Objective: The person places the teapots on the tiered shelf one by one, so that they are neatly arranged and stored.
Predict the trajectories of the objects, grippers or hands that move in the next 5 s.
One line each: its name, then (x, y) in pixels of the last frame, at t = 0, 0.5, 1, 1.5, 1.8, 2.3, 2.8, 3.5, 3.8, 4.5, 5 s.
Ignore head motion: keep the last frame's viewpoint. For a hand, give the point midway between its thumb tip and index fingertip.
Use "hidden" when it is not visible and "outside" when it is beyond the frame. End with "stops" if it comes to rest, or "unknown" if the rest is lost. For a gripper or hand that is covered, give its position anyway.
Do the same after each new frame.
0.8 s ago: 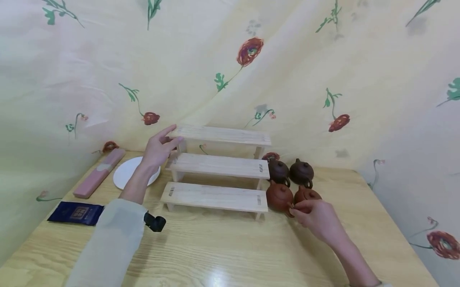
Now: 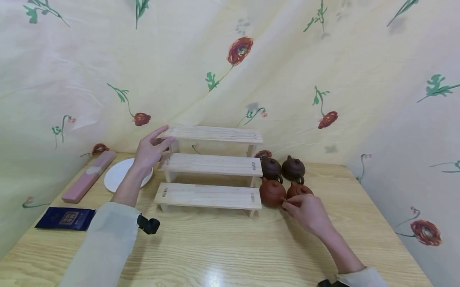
round red clay teapot: (272, 193) (274, 192) (286, 179) (280, 159) (259, 147) (227, 135) (205, 127) (192, 125) (189, 125) (181, 124) (181, 124)
right hand: (292, 207) (298, 201) (310, 186) (306, 164) (286, 151) (252, 135) (229, 126) (215, 123) (212, 123) (205, 120) (204, 121)

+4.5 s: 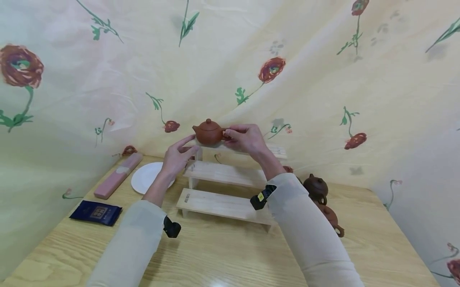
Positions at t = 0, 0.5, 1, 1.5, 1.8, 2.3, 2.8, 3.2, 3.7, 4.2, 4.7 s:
right hand: (232, 131) (231, 132) (232, 133) (232, 135) (231, 135) (232, 134) (252, 128) (290, 136) (330, 167) (346, 188) (347, 205)

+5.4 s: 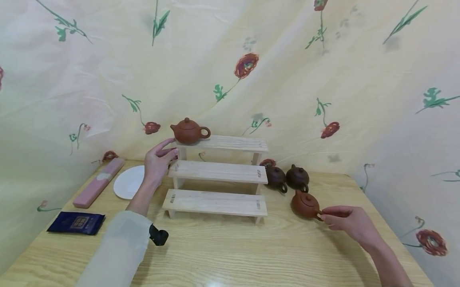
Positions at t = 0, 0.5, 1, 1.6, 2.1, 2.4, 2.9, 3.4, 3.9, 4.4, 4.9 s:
squat red clay teapot: (305, 205) (305, 204) (305, 204) (305, 204) (306, 197) (305, 190) (299, 178) (288, 164) (280, 148) (263, 136) (246, 135)
right hand: (329, 214) (329, 215) (330, 214) (331, 212) (332, 205) (333, 197) (325, 183) (315, 167) (305, 150) (289, 136) (271, 133)

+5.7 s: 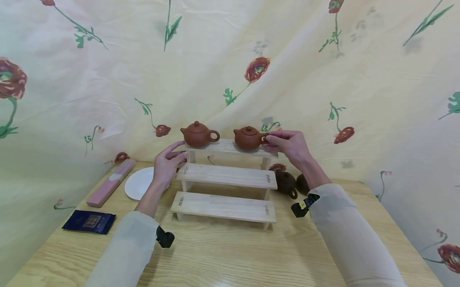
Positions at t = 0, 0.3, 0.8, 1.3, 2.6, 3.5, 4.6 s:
left hand: (193, 146) (193, 146) (193, 146) (193, 146) (191, 172) stops
right hand: (274, 137) (274, 137) (274, 138) (274, 139) (309, 179) (303, 192) (301, 193)

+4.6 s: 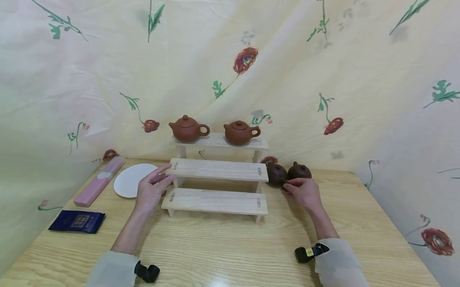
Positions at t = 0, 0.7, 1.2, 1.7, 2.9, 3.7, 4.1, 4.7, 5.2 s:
dark brown clay teapot: (276, 175) (277, 173) (283, 166) (289, 163) (218, 158) (189, 159) (186, 160) stops
right hand: (292, 185) (295, 183) (305, 174) (317, 168) (247, 158) (215, 157) (212, 158) stops

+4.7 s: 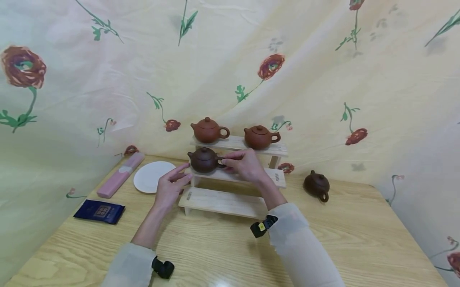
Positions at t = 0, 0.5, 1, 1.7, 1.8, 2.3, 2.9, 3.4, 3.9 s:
right hand: (229, 161) (229, 161) (238, 158) (318, 162) (326, 166) (340, 186) (337, 193) (334, 195) (333, 197)

